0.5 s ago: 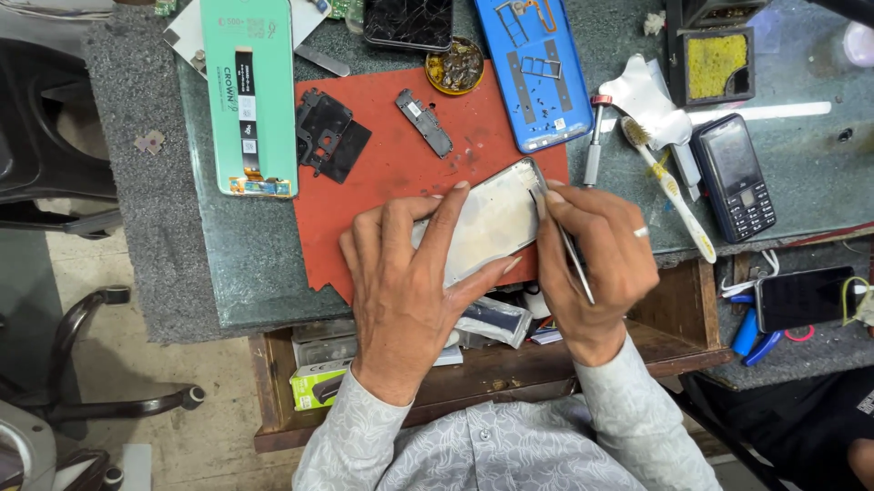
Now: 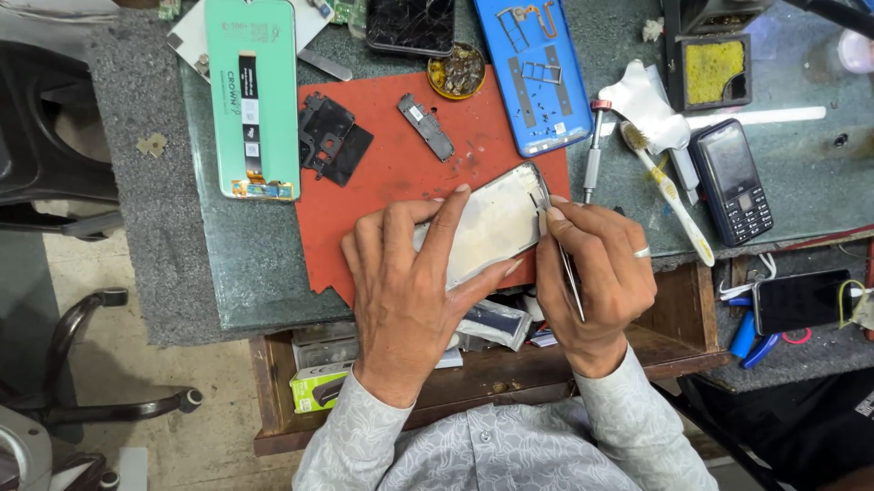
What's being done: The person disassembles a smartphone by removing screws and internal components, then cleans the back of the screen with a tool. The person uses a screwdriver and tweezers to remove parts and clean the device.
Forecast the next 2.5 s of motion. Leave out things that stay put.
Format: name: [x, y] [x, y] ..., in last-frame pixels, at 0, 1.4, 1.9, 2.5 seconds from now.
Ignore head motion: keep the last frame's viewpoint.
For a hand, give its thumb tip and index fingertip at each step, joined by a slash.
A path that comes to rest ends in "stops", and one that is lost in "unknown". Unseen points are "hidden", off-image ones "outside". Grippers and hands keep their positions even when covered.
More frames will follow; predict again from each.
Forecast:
metal tweezers: [565, 266] [557, 271] [544, 279] [584, 232]
right hand: [548, 218]/[553, 216] [525, 219]/[530, 216] [510, 230]/[514, 222] [540, 202]/[549, 198]

